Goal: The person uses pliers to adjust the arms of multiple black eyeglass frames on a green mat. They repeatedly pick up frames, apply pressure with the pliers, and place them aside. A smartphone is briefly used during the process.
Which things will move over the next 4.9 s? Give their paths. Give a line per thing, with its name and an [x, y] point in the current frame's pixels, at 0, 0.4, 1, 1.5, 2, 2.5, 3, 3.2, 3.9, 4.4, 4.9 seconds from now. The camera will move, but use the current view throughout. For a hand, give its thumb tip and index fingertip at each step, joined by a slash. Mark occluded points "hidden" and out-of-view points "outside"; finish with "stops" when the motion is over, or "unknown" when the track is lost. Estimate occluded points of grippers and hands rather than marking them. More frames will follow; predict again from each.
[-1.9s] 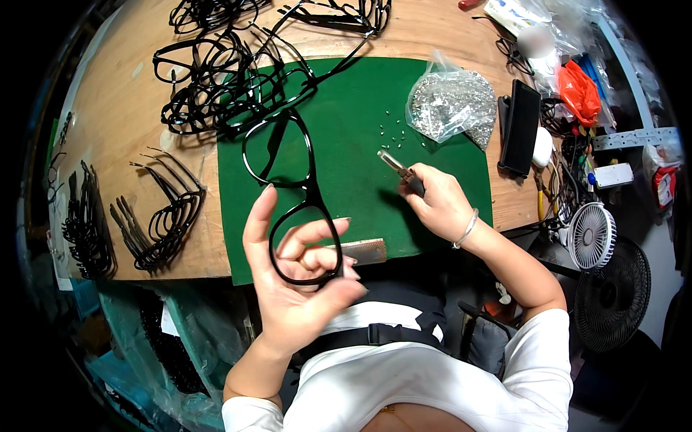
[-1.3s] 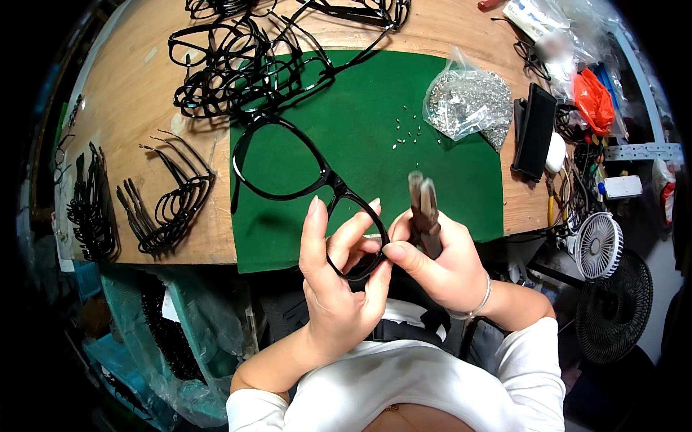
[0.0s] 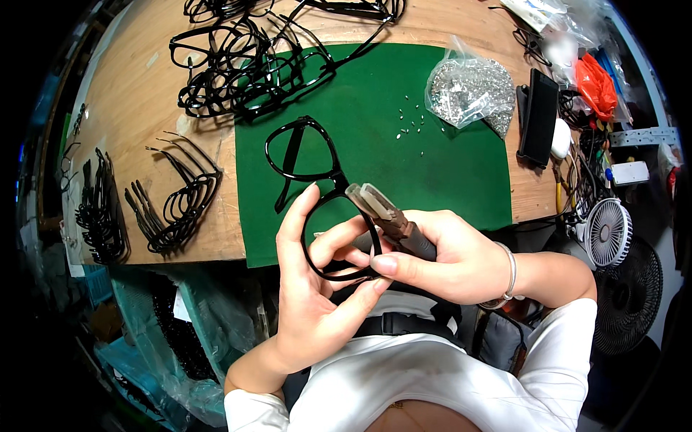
pliers with dark handles: [396, 225] [397, 219] [404, 286] [413, 261] [413, 180] [426, 115] [416, 122] [416, 166] [411, 152] [429, 188] [412, 195]
black eyeglass frame: [339, 183] [342, 178] [337, 191] [340, 191] [309, 207] [299, 224] [333, 279] [360, 274] [379, 257] [395, 261] [395, 293]
left hand: [379, 279]/[308, 189] [383, 277]/[313, 188] [375, 297]/[305, 196] [371, 283]/[313, 193] [340, 268]/[287, 214] [330, 299]/[257, 210] [324, 289]/[341, 306] [362, 276]/[357, 245] [382, 274]/[369, 224] [402, 274]/[384, 225] [395, 308]/[387, 242]
right hand: [379, 260]/[378, 260] [377, 258]/[370, 258] [399, 316]/[400, 302] [411, 289]/[417, 286] [424, 194]/[423, 177] [444, 118]/[441, 108] [430, 134]/[425, 120] [428, 174]/[421, 153] [425, 164]/[425, 153] [397, 216]/[398, 214] [399, 228]/[398, 243]

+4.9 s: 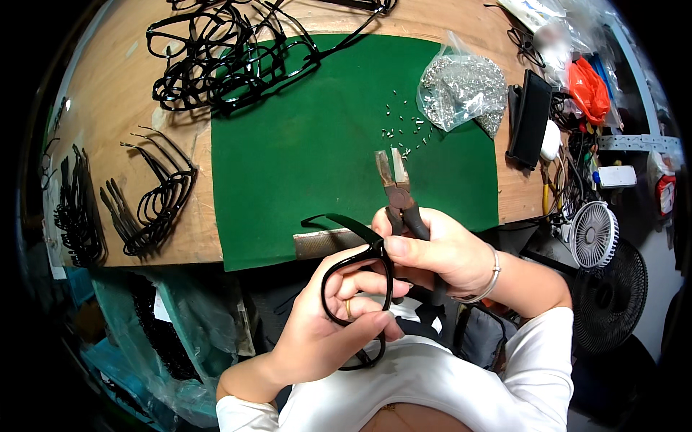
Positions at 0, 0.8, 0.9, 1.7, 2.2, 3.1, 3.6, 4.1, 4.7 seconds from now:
pliers with dark handles: [401, 200] [408, 263] [409, 261] [401, 206] [402, 202] [391, 189] [409, 213] [426, 159] [404, 144]
black eyeglass frame: [383, 302] [373, 315] [374, 313] [204, 178] hidden hidden hidden hidden hidden
stack of black eyeglass frames: [152, 206] [152, 206] [152, 206] [152, 206] [149, 220] hidden hidden hidden hidden
black eyeglass frame: hidden hidden hidden hidden hidden hidden [233, 62] [250, 163] [322, 181]
left hand: [381, 316]/[373, 247] [371, 322]/[371, 272] [371, 321]/[372, 271] [211, 183]/[198, 146] [161, 232]/[157, 214] [169, 186]/[170, 168] [238, 70]/[238, 60] [189, 111]/[246, 115] [359, 277]/[284, 181]
right hand: [388, 236]/[385, 249] [407, 284]/[426, 264] [407, 282]/[427, 262] [396, 224]/[401, 207] [399, 220]/[403, 204] [385, 206]/[397, 195] [413, 226]/[409, 211] [426, 178]/[430, 158] [404, 161]/[410, 154]

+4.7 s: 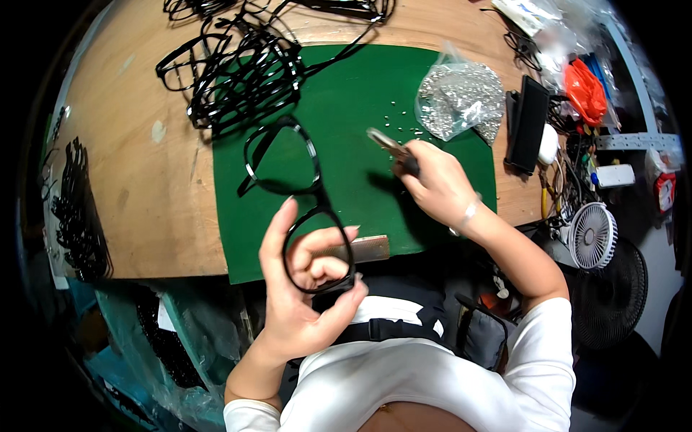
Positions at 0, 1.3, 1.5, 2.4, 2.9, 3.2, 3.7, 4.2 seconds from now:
pliers with dark handles: [402, 156] [398, 295] [392, 287] [412, 183] [419, 203] [417, 211] [405, 213] [411, 213]
black eyeglass frame: [322, 199] [336, 197] [340, 197] [327, 236] [367, 285] [380, 282] [388, 311] [383, 306]
left hand: [361, 289]/[286, 200] [375, 309]/[296, 200] [385, 302]/[303, 200] [359, 296]/[295, 227] [366, 286]/[359, 266] [386, 287]/[366, 241] [390, 318]/[377, 255] [387, 317]/[374, 257]
right hand: [403, 172]/[408, 164] [396, 325]/[394, 305] [388, 312]/[408, 290] [415, 202]/[418, 187] [403, 227]/[409, 217] [381, 237]/[384, 239] [388, 246]/[389, 258] [386, 253]/[391, 260]

